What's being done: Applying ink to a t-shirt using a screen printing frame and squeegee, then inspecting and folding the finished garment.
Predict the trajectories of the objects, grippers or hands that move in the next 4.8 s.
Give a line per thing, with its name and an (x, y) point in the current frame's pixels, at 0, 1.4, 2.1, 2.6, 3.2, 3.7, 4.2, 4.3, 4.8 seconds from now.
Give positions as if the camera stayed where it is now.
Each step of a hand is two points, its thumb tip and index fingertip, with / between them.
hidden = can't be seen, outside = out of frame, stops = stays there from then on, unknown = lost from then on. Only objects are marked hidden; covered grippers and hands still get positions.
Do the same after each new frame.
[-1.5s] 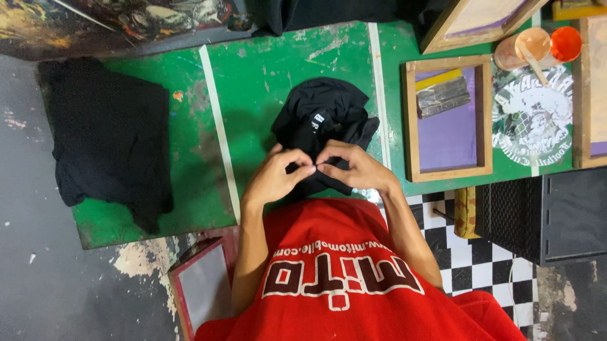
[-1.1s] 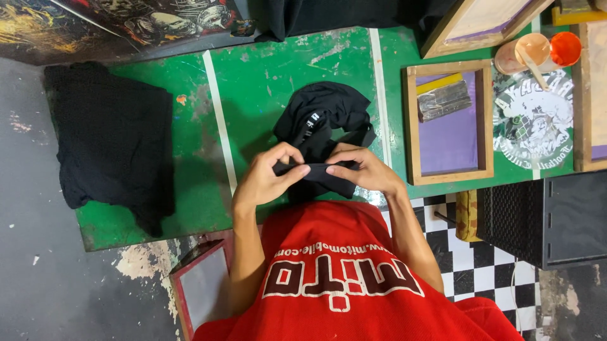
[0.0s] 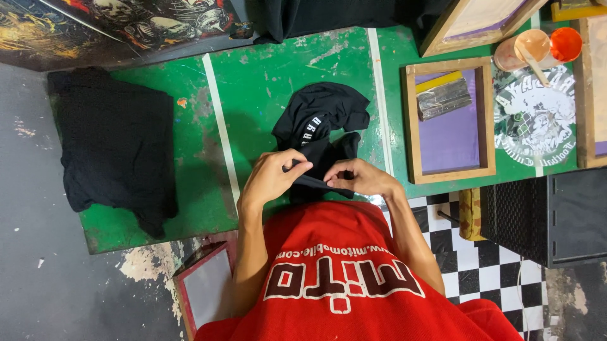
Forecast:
black t-shirt with white lettering: (319, 134) (318, 142) (319, 139) (316, 135) (312, 122) (319, 113) (326, 126) (326, 124) (321, 111)
left hand: (309, 165)/(303, 161) (307, 171)/(302, 167) (312, 176)/(306, 171) (320, 192)/(319, 175) (330, 172)/(324, 168) (348, 164)/(343, 149) (369, 168)/(364, 148) (368, 170)/(360, 158) (356, 151)/(348, 146)
right hand: (331, 185)/(326, 181) (353, 163)/(353, 154) (341, 188)/(346, 182) (338, 188)/(335, 181) (347, 180)/(345, 176) (362, 154)/(361, 153) (376, 167)/(369, 161) (372, 168)/(366, 163) (365, 148)/(359, 141)

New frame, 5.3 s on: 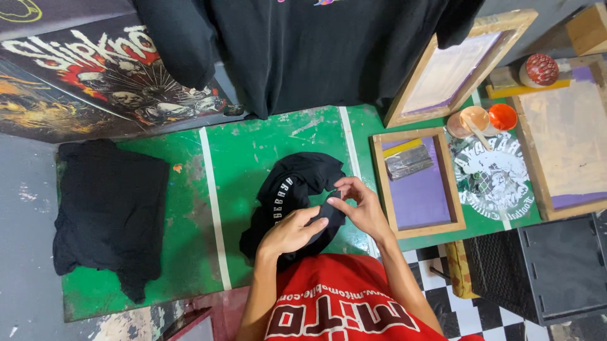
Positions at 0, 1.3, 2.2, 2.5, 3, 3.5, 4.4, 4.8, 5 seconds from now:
black t-shirt with white lettering: (294, 201) (290, 202) (300, 207) (302, 206) (300, 197) (298, 196) (301, 196) (305, 193) (299, 193)
left hand: (326, 221)/(323, 221) (333, 220)/(324, 218) (302, 222)/(299, 218) (306, 220)/(303, 216) (321, 231)/(319, 207) (313, 232)/(310, 216) (309, 237)/(306, 231) (281, 233)/(273, 238) (305, 223)/(299, 225)
right hand: (330, 203)/(332, 189) (338, 206)/(342, 214) (335, 226)/(338, 231) (333, 224)/(335, 226) (331, 222)/(328, 219) (330, 230)/(332, 231) (333, 233)/(332, 228) (404, 154)/(405, 155) (328, 205)/(325, 179)

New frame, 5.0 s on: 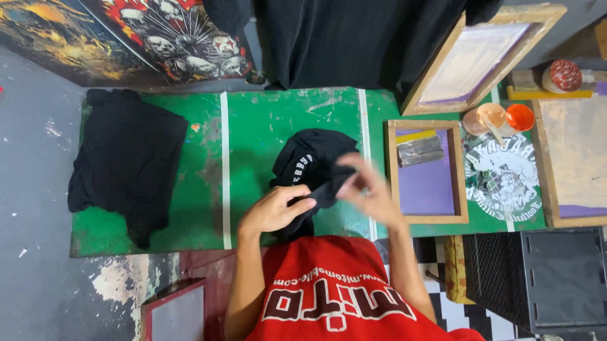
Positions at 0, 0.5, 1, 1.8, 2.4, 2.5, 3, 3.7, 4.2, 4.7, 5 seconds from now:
black t-shirt with white lettering: (313, 175) (315, 177) (315, 176) (316, 174) (303, 166) (304, 169) (320, 179) (311, 182) (308, 179) (310, 175) (309, 174)
left hand: (315, 205)/(308, 206) (292, 198)/(287, 201) (308, 207)/(302, 210) (299, 204)/(291, 208) (321, 206)/(315, 205) (322, 208)/(316, 207) (305, 209)/(298, 211) (310, 202)/(304, 200) (301, 185)/(303, 177) (314, 178)/(307, 168) (312, 175)/(307, 167)
right hand: (340, 192)/(341, 166) (389, 165)/(391, 162) (365, 185)/(364, 188) (354, 196)/(356, 192) (327, 214)/(323, 181) (330, 217)/(329, 203) (373, 191)/(376, 175) (335, 199)/(334, 174) (322, 183)/(321, 169) (320, 170)/(325, 151) (323, 167)/(323, 158)

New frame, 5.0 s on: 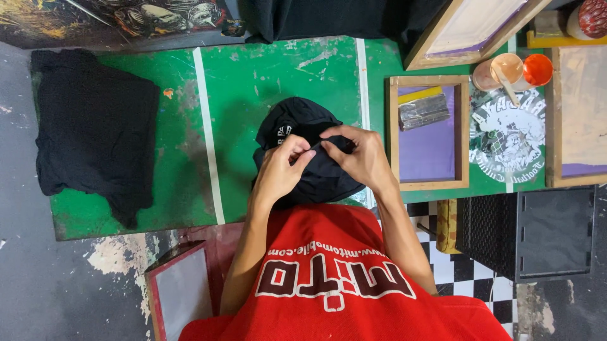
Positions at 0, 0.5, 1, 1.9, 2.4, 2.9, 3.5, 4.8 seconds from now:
black t-shirt with white lettering: (309, 152) (309, 149) (307, 149) (309, 143) (310, 145) (322, 157) (318, 161) (316, 162)
left hand: (312, 152)/(306, 142) (304, 152)/(298, 150) (313, 159)/(307, 155) (321, 157)/(321, 154) (320, 166)/(312, 167) (318, 171)/(310, 175) (313, 165)/(310, 168) (319, 173)/(312, 176)
right hand: (325, 145)/(325, 134) (324, 158)/(328, 150) (320, 155)/(319, 148) (325, 166)/(322, 143) (335, 153)/(335, 156) (385, 127)/(381, 136) (345, 151)/(348, 151) (326, 178)/(322, 172)

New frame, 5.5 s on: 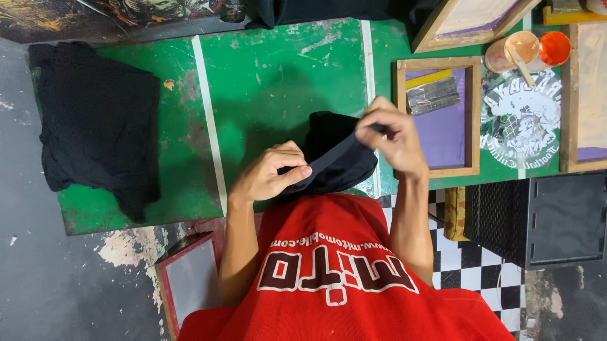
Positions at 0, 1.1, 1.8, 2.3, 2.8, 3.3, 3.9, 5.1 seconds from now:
black t-shirt with white lettering: (332, 156) (322, 157) (332, 151) (331, 151) (318, 151) (320, 143) (324, 143) (329, 146)
left hand: (311, 172)/(300, 175) (295, 169)/(298, 164) (322, 162)/(320, 156) (306, 155)/(305, 150) (265, 125)/(260, 104) (309, 139)/(291, 124) (276, 142)/(273, 133) (308, 186)/(308, 150)
right hand: (359, 135)/(359, 131) (324, 166)/(324, 163) (346, 143)/(344, 142) (348, 152)/(347, 146) (344, 137)/(329, 146) (347, 125)/(334, 123) (377, 152)/(376, 155) (313, 171)/(313, 161)

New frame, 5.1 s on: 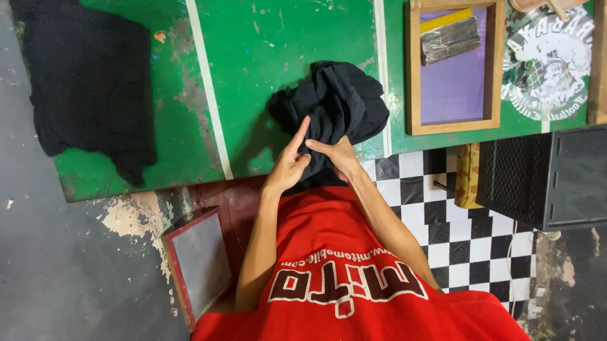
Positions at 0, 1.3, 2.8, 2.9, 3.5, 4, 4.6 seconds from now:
black t-shirt with white lettering: (330, 114) (336, 109) (296, 130) (296, 131) (309, 126) (323, 116) (330, 113)
left hand: (307, 158)/(306, 118) (311, 103)/(310, 100) (280, 144)/(282, 136) (281, 154)/(282, 137) (299, 165)/(297, 148) (286, 145)/(294, 129) (339, 163)/(342, 148)
right hand: (313, 142)/(312, 130) (342, 134)/(338, 130) (279, 144)/(286, 136) (280, 147)/(287, 140) (294, 150)/(301, 144) (377, 122)/(374, 123) (382, 131)/(382, 120)

